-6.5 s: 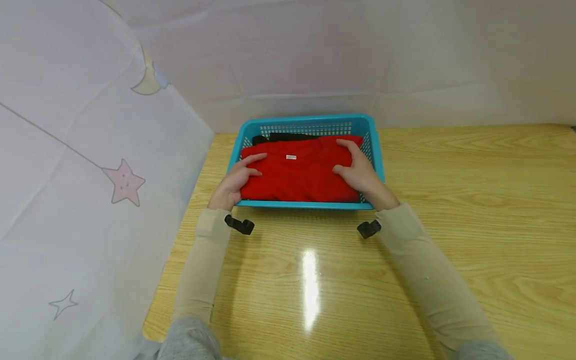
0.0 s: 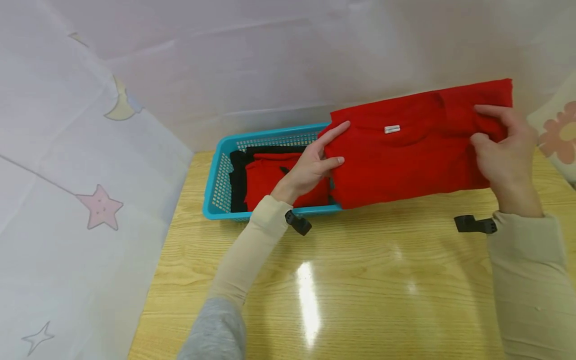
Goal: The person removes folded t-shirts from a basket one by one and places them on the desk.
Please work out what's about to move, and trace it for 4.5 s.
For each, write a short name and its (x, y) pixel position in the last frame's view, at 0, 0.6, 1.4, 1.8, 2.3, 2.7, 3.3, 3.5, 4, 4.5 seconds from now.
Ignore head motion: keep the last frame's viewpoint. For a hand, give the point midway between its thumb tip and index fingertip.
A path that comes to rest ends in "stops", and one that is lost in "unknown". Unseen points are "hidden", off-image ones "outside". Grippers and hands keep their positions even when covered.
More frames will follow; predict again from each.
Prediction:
red t-shirt with white label: (416, 145) (435, 149) (434, 163) (430, 170) (422, 174) (417, 175) (414, 176) (413, 175) (407, 177) (409, 179)
left hand: (354, 140) (377, 145) (380, 149) (380, 156) (376, 161) (374, 162) (375, 161) (376, 161) (370, 164) (350, 168)
right hand: (488, 117) (510, 122) (499, 136) (487, 146) (475, 156) (467, 156) (460, 152) (459, 152) (453, 148) (460, 142)

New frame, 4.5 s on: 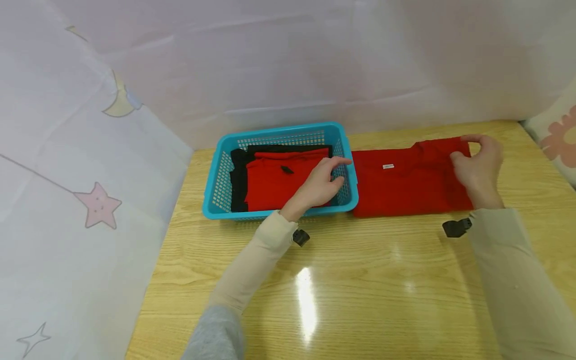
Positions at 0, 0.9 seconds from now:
left hand: (354, 169) (298, 170)
right hand: (466, 144) (415, 135)

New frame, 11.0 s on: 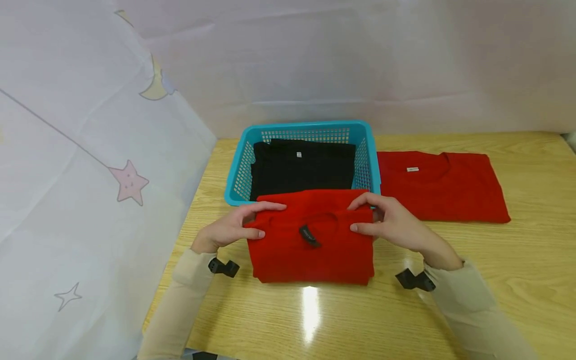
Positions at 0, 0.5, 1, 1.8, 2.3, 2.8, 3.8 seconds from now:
red t-shirt with black tag: (311, 237) (313, 247) (316, 254) (315, 260) stops
left hand: (281, 222) (287, 231) stops
right hand: (358, 221) (362, 234) stops

